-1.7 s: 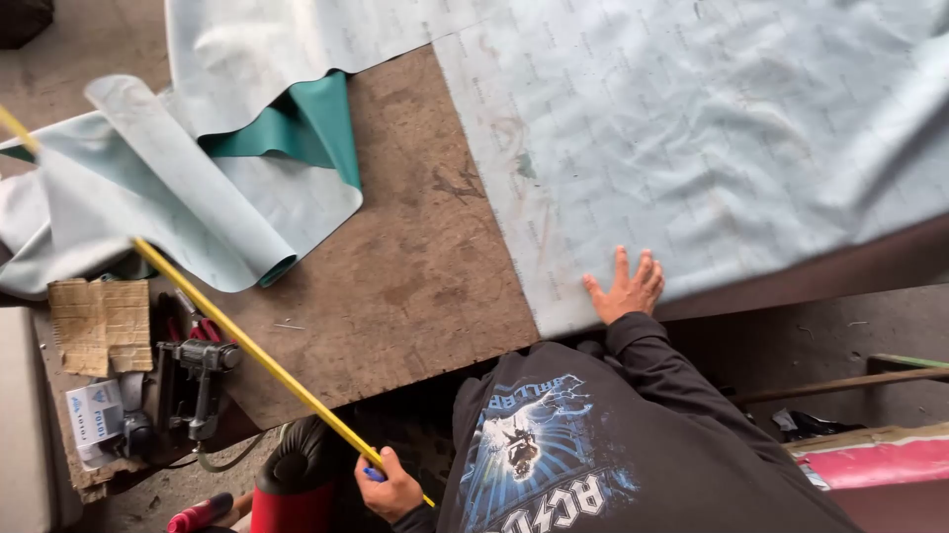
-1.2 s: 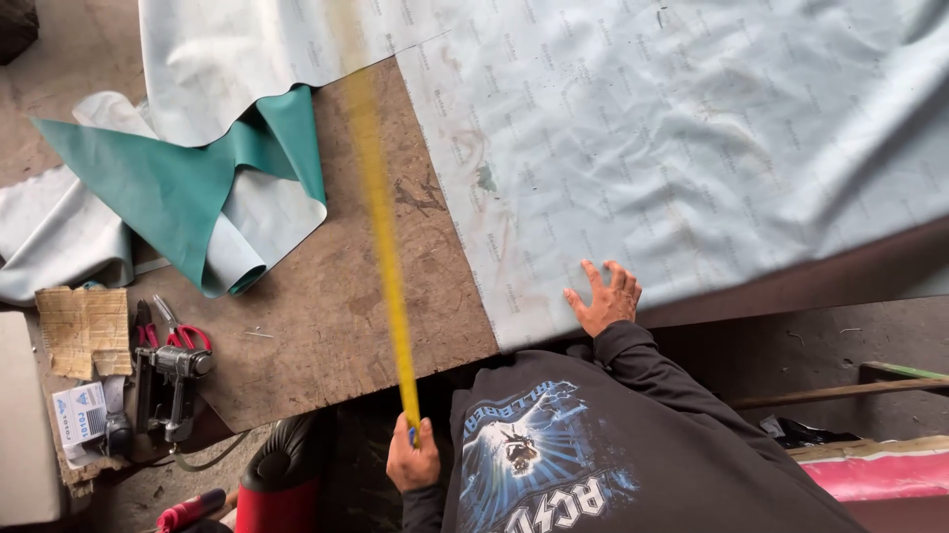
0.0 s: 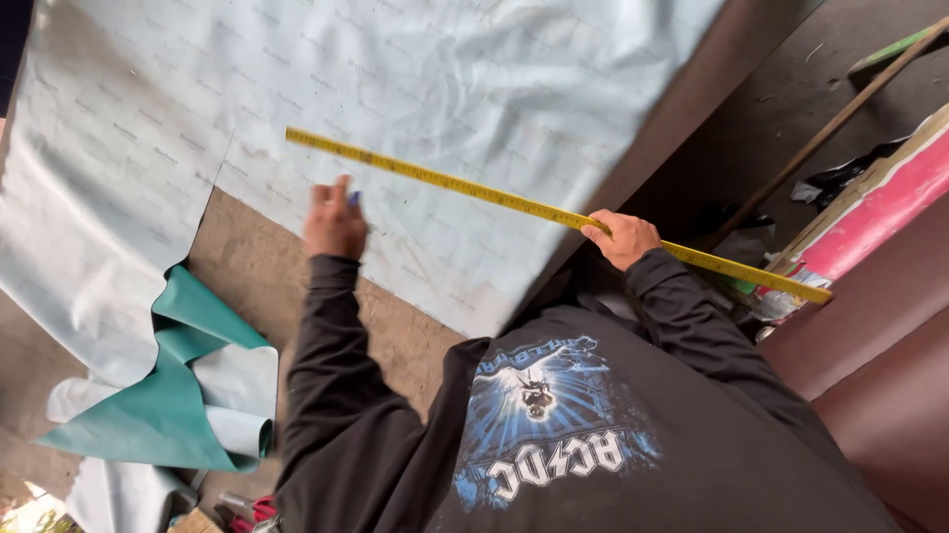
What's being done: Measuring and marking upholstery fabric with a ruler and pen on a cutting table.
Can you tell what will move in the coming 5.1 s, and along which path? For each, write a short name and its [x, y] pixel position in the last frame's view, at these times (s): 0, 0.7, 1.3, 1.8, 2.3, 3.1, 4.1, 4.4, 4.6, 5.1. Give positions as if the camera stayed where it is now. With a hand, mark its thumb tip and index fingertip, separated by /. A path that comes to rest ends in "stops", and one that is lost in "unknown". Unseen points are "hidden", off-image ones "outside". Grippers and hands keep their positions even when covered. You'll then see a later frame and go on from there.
long yellow ruler: [556, 216] [526, 217] [452, 107] [439, 147] [506, 171] [530, 164] [512, 149] [529, 158] [554, 172] [541, 173]
blue pen: [353, 200] [470, 202] [458, 190] [391, 180] [453, 142] [559, 205] [548, 200] stops
large pale blue upholstery sheet: [415, 126] [415, 126] [415, 126] [427, 106] [465, 112] [492, 115] [466, 128] [466, 138] [497, 140] [500, 158]
left hand: [356, 195]/[346, 176] [494, 200]/[471, 189] [481, 179]/[468, 141] [413, 176]/[404, 173] [462, 138]/[459, 127] [579, 204]/[558, 177] [573, 190]/[543, 168] [573, 188]/[545, 164] [576, 187]/[548, 163] [567, 186]/[542, 165]
right hand: [584, 226]/[590, 223] [600, 255]/[610, 240] [476, 211]/[498, 207] [619, 220]/[632, 230] [663, 211]/[664, 202] [711, 248]/[690, 260] [619, 213]/[622, 192] [633, 190]/[640, 199] [679, 213]/[691, 230] [696, 262]/[693, 249]

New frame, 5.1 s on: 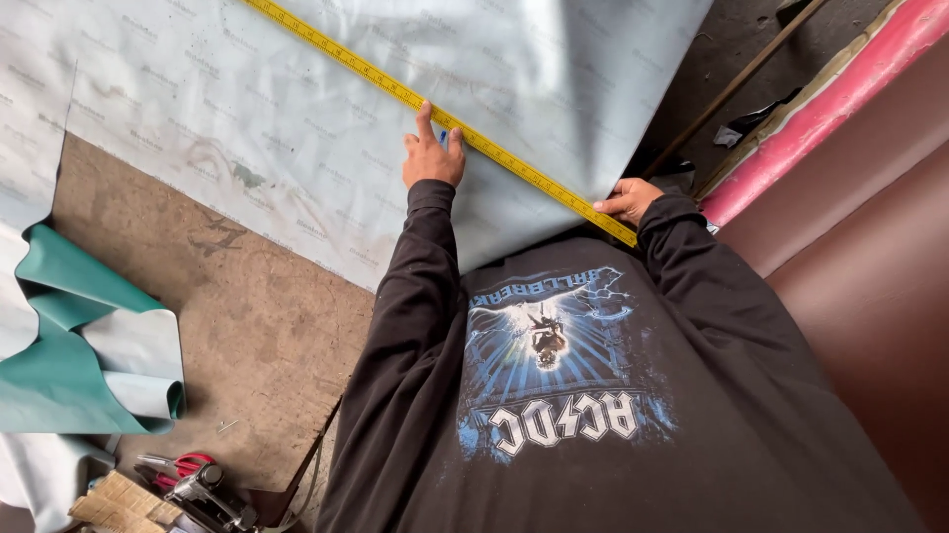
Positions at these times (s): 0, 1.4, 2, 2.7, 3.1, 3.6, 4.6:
long yellow ruler: [433, 114] [404, 107] [403, 101] [405, 104] [406, 102] [406, 108] [406, 115]
blue pen: [442, 138] [458, 154] [456, 152] [424, 174] [427, 179] [449, 147] [445, 146]
large pale blue upholstery sheet: [385, 96] [375, 75] [383, 104] stops
left hand: [457, 129]/[430, 105] [479, 149]/[455, 126] [480, 148]/[456, 125] [406, 144]/[407, 123] [415, 146]/[417, 137] [478, 162]/[457, 129] [474, 163]/[451, 132]
right hand: [592, 208]/[592, 194] [574, 218]/[581, 200] [575, 225]/[575, 208] [575, 224]/[575, 209] [575, 223]/[575, 207] [576, 199]/[584, 190] [577, 211]/[580, 203]

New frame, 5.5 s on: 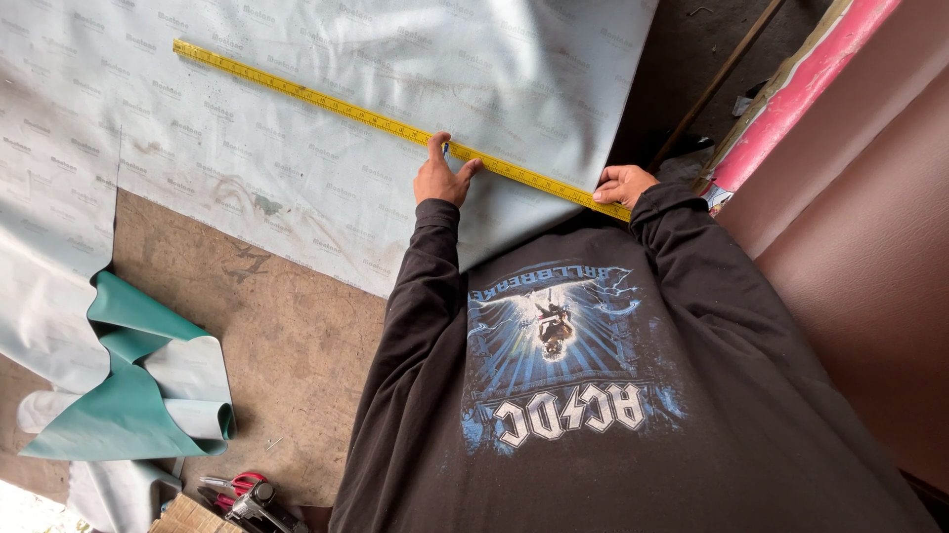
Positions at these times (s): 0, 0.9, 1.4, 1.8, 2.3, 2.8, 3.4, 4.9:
long yellow ruler: [403, 130] [398, 128] [399, 128] [399, 128] [398, 122] [386, 118] stops
left hand: [481, 160]/[450, 139] [472, 159]/[444, 134] [471, 159]/[443, 134] [469, 159]/[443, 133] [473, 152]/[441, 131] [464, 145]/[427, 122] [469, 148]/[425, 123] [464, 144]/[419, 121]

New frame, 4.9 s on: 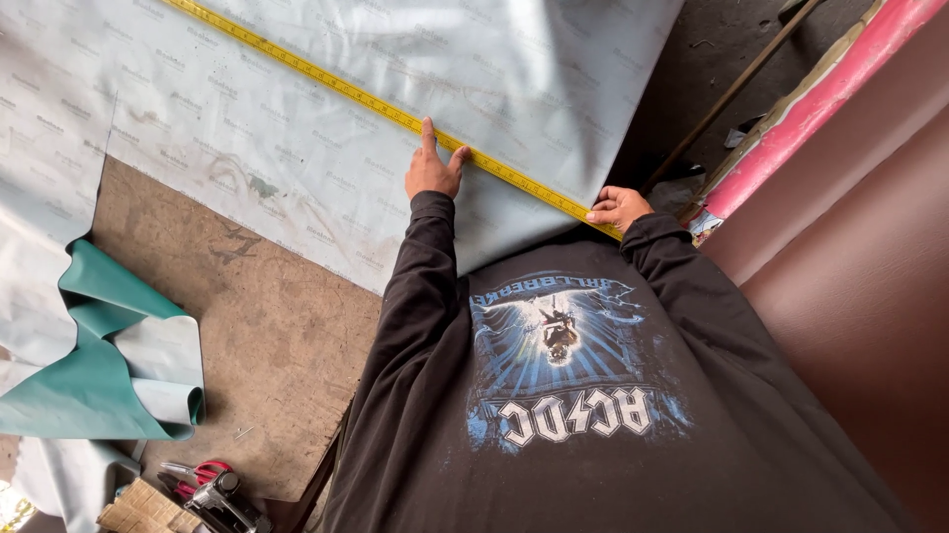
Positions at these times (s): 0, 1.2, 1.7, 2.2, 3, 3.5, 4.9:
long yellow ruler: [387, 111] [400, 116] [407, 121] [407, 120] [301, 42] [279, 46] [285, 50]
blue pen: hidden hidden hidden [433, 148] [380, 166] [348, 177] outside
large pale blue upholstery sheet: [385, 104] [388, 81] [382, 71] [388, 52] [351, 31] stops
left hand: [470, 147]/[427, 119] [465, 146]/[426, 117] [463, 145]/[425, 117] [457, 144]/[420, 114] [475, 154]/[474, 168] [349, 170]/[342, 165] outside
right hand: [581, 219]/[591, 205] [582, 220]/[584, 204] [585, 219]/[585, 203] [585, 220]/[593, 200] [349, 61]/[360, 16] [340, 69]/[351, 26] [333, 71]/[346, 29]

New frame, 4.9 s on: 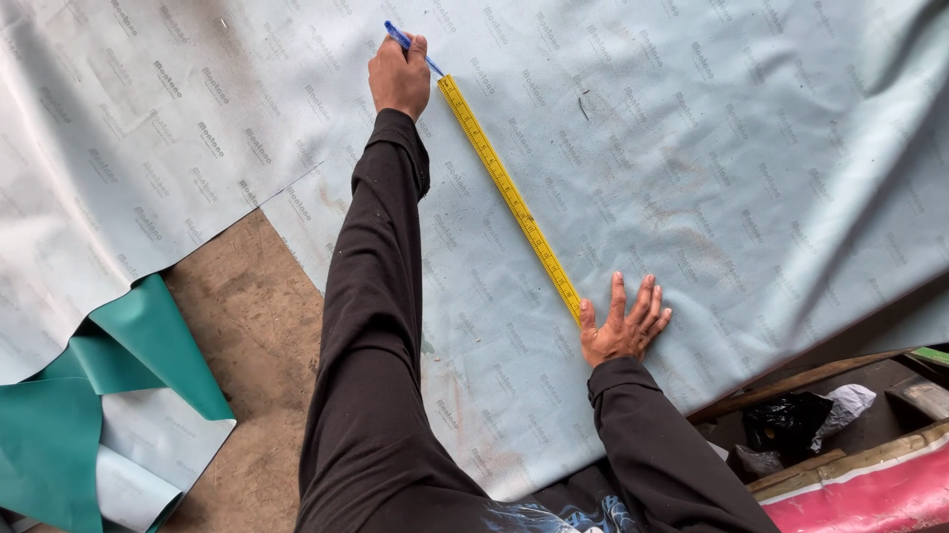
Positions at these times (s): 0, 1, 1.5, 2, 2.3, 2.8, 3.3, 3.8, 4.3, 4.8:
long yellow ruler: [540, 244] [545, 255] [574, 278] [701, 263] [712, 258] [716, 253] [709, 253] [702, 244] [704, 249] [749, 268]
blue pen: [409, 46] [409, 170] [606, 310] [708, 258] [715, 236] [720, 256] [713, 251] [702, 247] stops
large pale blue upholstery sheet: [564, 207] [564, 207] [564, 207] [561, 213] [582, 220] [599, 241] [575, 226] [586, 236] [593, 242] [581, 239]
left hand: [419, 35]/[420, 49] [424, 171]/[424, 187] [617, 327]/[597, 294] [718, 267]/[696, 232] [730, 243]/[702, 234] [736, 274]/[713, 231] [730, 275]/[704, 226] [723, 267]/[695, 221] stops
right hand: [585, 302]/[618, 275] [581, 302]/[620, 276] [731, 350]/[750, 344] [777, 365]/[763, 352] [795, 410]/[785, 409] [846, 415]/[835, 425] [820, 412]/[804, 411] [840, 417]/[829, 424] [855, 427]/[857, 441] [837, 452]/[832, 434]

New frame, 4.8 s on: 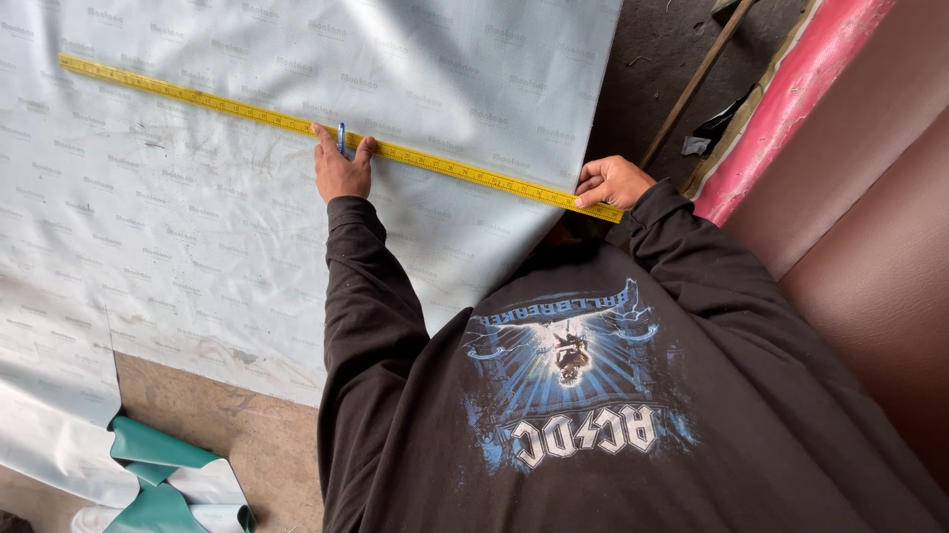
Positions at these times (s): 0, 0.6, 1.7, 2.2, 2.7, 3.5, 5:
long yellow ruler: [344, 138] [345, 138] [355, 144] [270, 115] [228, 104] [237, 115] [243, 92]
blue pen: [341, 138] [342, 138] [354, 135] [358, 127] [357, 145] [3, 78] [284, 114]
large pale blue upholstery sheet: [314, 188] [315, 188] [283, 183] stops
left hand: [374, 136]/[316, 125] [372, 134]/[314, 124] [367, 137]/[312, 123] [368, 133]/[315, 116] [369, 157]/[319, 125] outside/[25, 76] [316, 122]/[269, 112]
right hand: [568, 207]/[567, 190] [569, 204]/[566, 181] [411, 71]/[410, 35] [275, 123]/[223, 74] [284, 129]/[221, 96] [280, 127]/[224, 100] [403, 32]/outside

